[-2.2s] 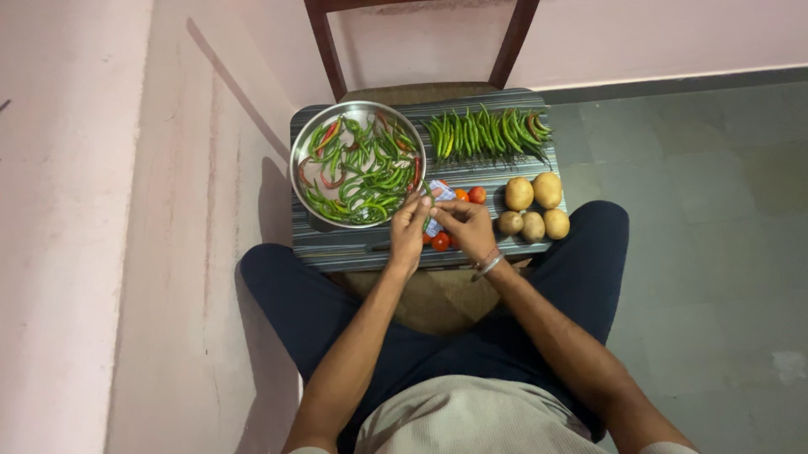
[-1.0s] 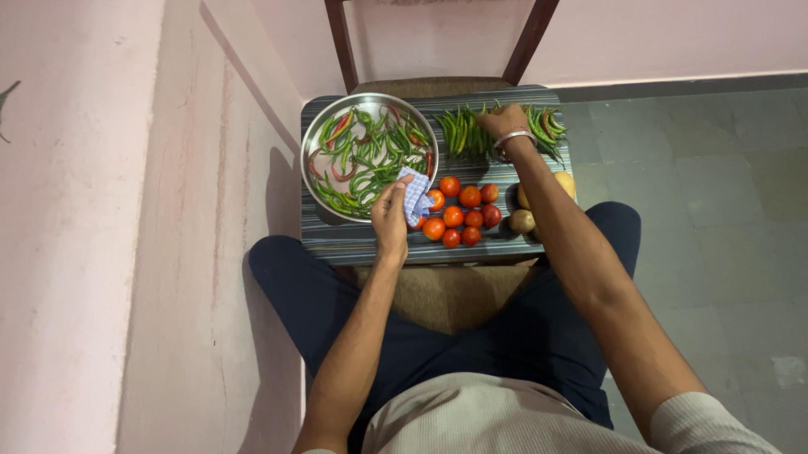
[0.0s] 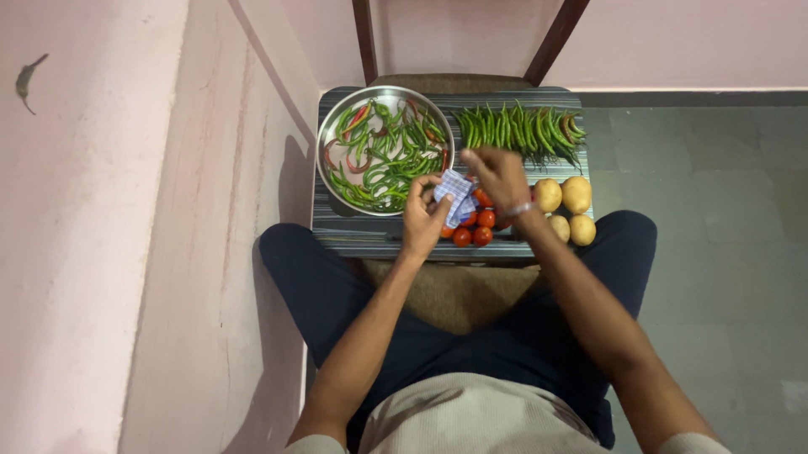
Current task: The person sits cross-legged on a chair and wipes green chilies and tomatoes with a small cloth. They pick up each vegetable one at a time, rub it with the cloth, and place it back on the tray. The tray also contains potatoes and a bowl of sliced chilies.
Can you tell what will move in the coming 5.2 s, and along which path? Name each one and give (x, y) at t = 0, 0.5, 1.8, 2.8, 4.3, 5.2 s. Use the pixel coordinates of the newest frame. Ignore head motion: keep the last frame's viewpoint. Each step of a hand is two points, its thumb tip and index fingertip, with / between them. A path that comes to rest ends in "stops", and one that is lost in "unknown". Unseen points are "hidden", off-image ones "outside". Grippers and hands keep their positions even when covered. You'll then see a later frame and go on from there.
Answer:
blue and white checked cloth: (456, 198) (484, 202) (477, 212) (468, 217) (485, 200) (472, 212)
dark green chili: hidden hidden (395, 180) hidden (463, 213) hidden
left hand: (449, 197)/(441, 181) (389, 174)/(386, 164) (406, 173)/(402, 164) (459, 219)/(464, 198) (454, 205)/(467, 197) (464, 221)/(468, 202)
right hand: (465, 153)/(466, 160) (483, 201)/(483, 193) (472, 216)/(474, 200) (471, 226)/(471, 204) (491, 212)/(488, 187) (475, 220)/(470, 198)

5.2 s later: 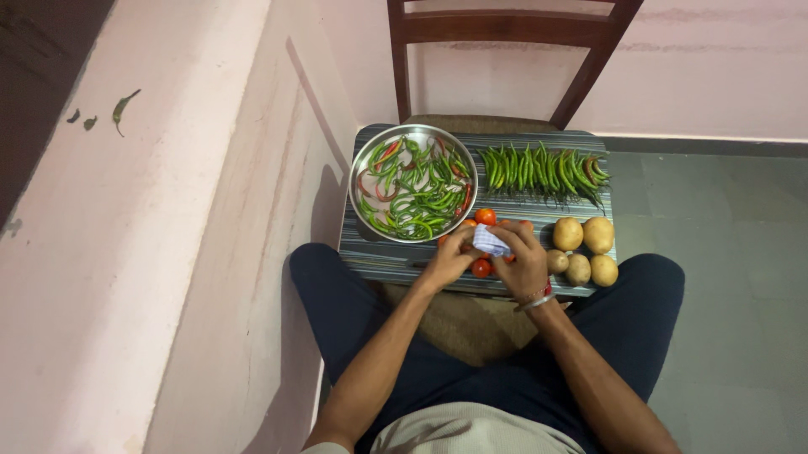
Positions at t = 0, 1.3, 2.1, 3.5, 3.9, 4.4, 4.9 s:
blue and white checked cloth: (491, 241) (484, 243) (505, 227) (474, 224) (471, 225) (474, 227) (493, 232)
dark green chili: hidden hidden (490, 244) (570, 202) (596, 172) (605, 168) hidden
left hand: (483, 250)/(488, 232) (476, 241)/(485, 231) (482, 256)/(495, 240) (463, 220)/(471, 210) (459, 219)/(470, 211) (462, 228)/(471, 216) (486, 234)/(490, 214)
right hand: (494, 249)/(490, 227) (495, 253)/(487, 229) (517, 238)/(508, 215) (574, 200)/(571, 198) (598, 172)/(602, 171) (612, 157)/(618, 156) (511, 216)/(506, 205)

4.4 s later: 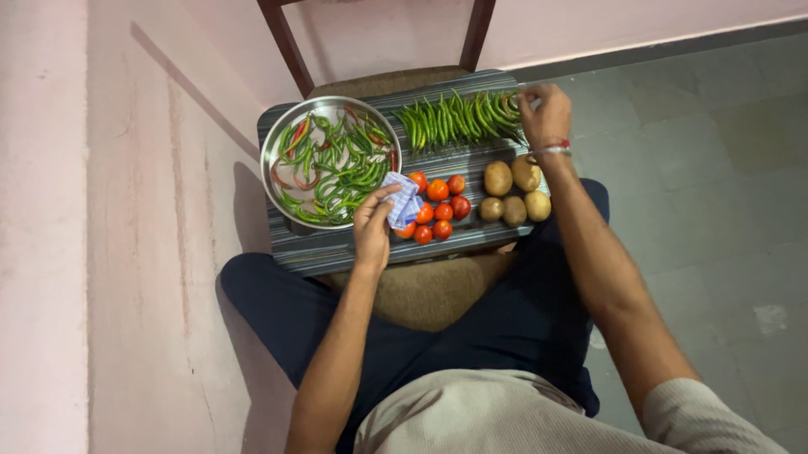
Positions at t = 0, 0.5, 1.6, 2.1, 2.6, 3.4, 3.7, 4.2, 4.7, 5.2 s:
blue and white checked cloth: (403, 199) (421, 200) (435, 195) (433, 200) (406, 234) (425, 198) (424, 199) (414, 211) (415, 208) (408, 218)
green chili: hidden hidden hidden (326, 174) (392, 204) (380, 186) (403, 188) (402, 186) (418, 183) (422, 193)
left hand: (391, 203)/(397, 189) (414, 204)/(413, 182) (297, 172)/(288, 169) (313, 182)/(307, 176) (382, 196)/(384, 188) (374, 193)/(381, 184) (394, 195)/(405, 192) (386, 193)/(401, 187) (403, 207)/(414, 200) (402, 221)/(412, 211)
right hand: (520, 95)/(525, 92) (435, 180)/(429, 169) (433, 195)/(435, 183) (430, 200)/(431, 184) (405, 233)/(400, 218) (424, 199)/(425, 184) (423, 206)/(426, 189) (414, 219)/(410, 201) (422, 217)/(414, 199) (419, 226)/(409, 207)

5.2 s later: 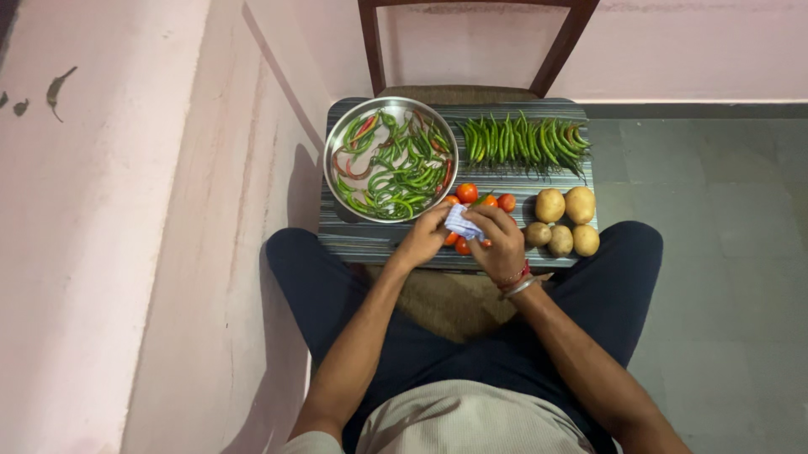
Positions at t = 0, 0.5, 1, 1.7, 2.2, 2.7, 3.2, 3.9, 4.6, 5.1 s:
blue and white checked cloth: (463, 223) (473, 213) (490, 204) (491, 207) (466, 224) (471, 218) (489, 206) (488, 206) (488, 207) (475, 216)
left hand: (452, 226)/(464, 219) (460, 221)/(465, 216) (462, 221)/(472, 208) (461, 221)/(474, 208) (456, 219)/(469, 219) (454, 221)/(467, 198) (458, 220)/(470, 202) (461, 221)/(472, 204) (455, 214)/(471, 206) (457, 216)/(472, 213)
right hand: (471, 233)/(467, 212) (481, 224)/(477, 202) (494, 216)/(493, 196) (497, 217)/(494, 196) (473, 233)/(467, 213) (480, 227)/(474, 209) (498, 219)/(492, 199) (496, 218)/(490, 197) (497, 219)/(492, 197) (484, 225)/(479, 206)

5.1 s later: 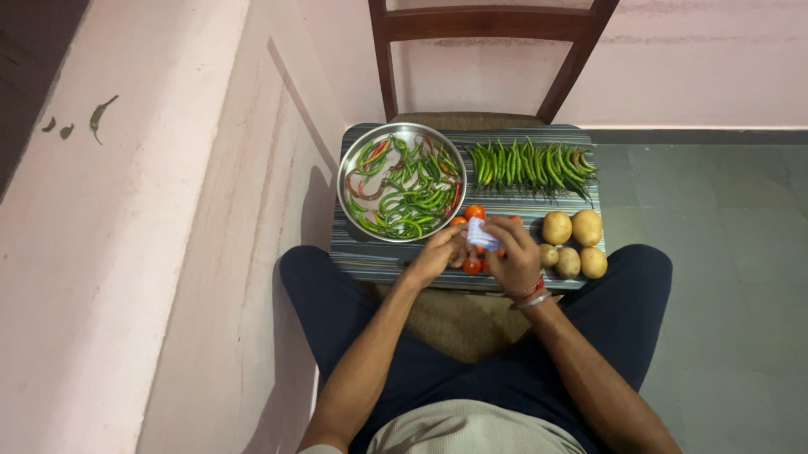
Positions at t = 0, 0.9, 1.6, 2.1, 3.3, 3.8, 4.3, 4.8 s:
blue and white checked cloth: (481, 235) (476, 226) (471, 222) (460, 216) (477, 228) (498, 219) stops
green chili: (474, 228) (476, 222) (485, 218) (561, 176) hidden hidden hidden hidden
left hand: (464, 234)/(478, 231) (470, 235)/(479, 225) (467, 226)/(476, 214) (447, 217)/(459, 207) (469, 237)/(462, 219) (382, 201)/(381, 190) (391, 186)/(389, 176) (393, 186)/(384, 180)
right hand: (490, 244)/(485, 225) (484, 232)/(491, 224) (484, 231)/(492, 222) (557, 180)/(566, 176) (479, 236)/(482, 218) (496, 225)/(500, 215) stops

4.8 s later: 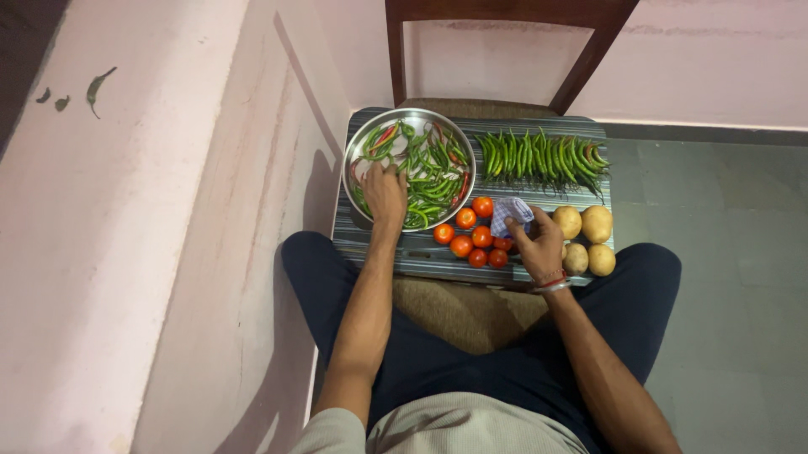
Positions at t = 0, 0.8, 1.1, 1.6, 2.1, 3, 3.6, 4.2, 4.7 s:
blue and white checked cloth: (510, 216) (512, 213) (514, 212) (509, 216) (473, 255) (505, 226) (508, 224) (530, 218) (505, 224)
long green chili: hidden (398, 162) (391, 169) (428, 200) (468, 233) (509, 201) (504, 209) (498, 217) (493, 211)
left hand: (404, 173)/(395, 167) (395, 167)/(391, 161) (379, 168)/(378, 164) (404, 183)/(407, 181) (465, 221)/(469, 218) (482, 231)/(492, 223) (489, 236)/(498, 220) (486, 230)/(495, 211) (479, 224)/(490, 209)
right hand: (508, 221)/(512, 212) (510, 218)/(514, 208) (511, 217)/(515, 207) (504, 220)/(508, 209) (475, 258)/(472, 242) (504, 229)/(506, 215) (515, 235)/(519, 216) (525, 224)/(539, 205) (506, 232)/(507, 211)

